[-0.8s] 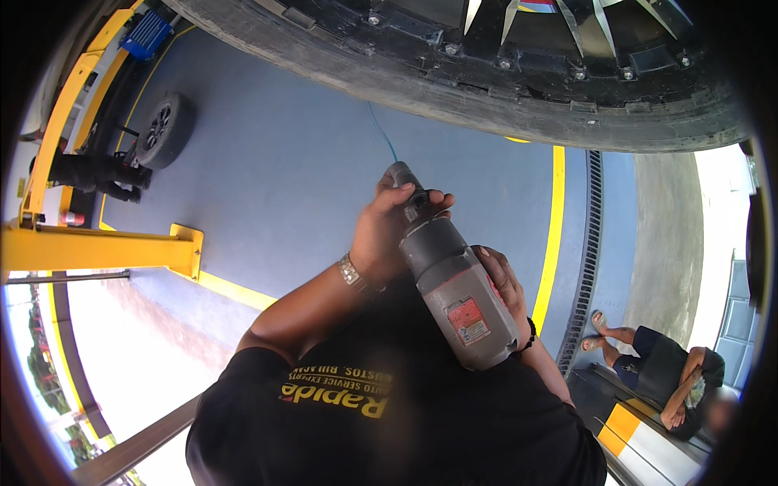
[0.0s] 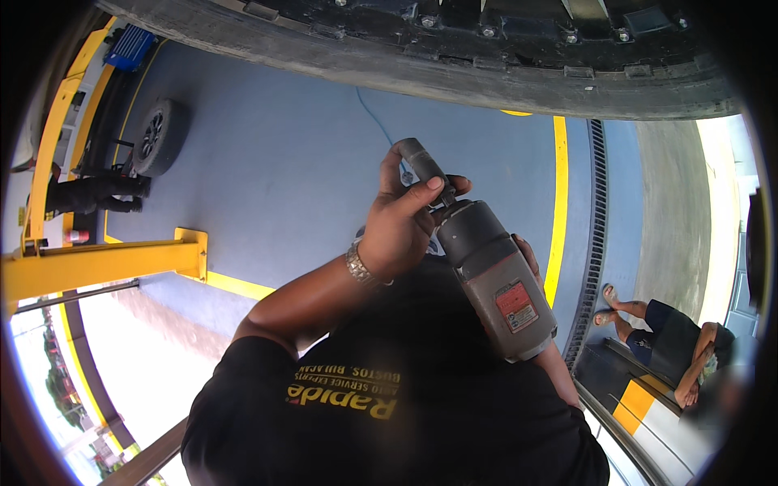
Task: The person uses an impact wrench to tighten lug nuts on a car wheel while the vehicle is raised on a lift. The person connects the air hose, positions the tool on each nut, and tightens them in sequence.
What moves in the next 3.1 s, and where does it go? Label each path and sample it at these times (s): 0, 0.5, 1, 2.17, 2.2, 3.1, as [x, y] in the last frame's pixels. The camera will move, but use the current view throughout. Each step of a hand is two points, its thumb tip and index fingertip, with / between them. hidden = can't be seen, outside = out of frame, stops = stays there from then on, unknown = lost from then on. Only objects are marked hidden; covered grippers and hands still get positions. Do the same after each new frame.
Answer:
grey pneumatic impact wrench: [489, 273] [446, 212] [429, 215] [599, 65] [604, 66] [570, 20]
blue air hose: [376, 119] [405, 133] [413, 131] [525, 144] [521, 144] [522, 81]
left hand: [440, 179]/[415, 145] [424, 181]/[445, 186] [428, 197]/[437, 197] outside outside outside
right hand: [490, 275]/[495, 236] [473, 231]/[459, 198] [446, 242]/[448, 192] [563, 114]/[590, 62] [566, 113]/[583, 63] [540, 86]/[583, 10]

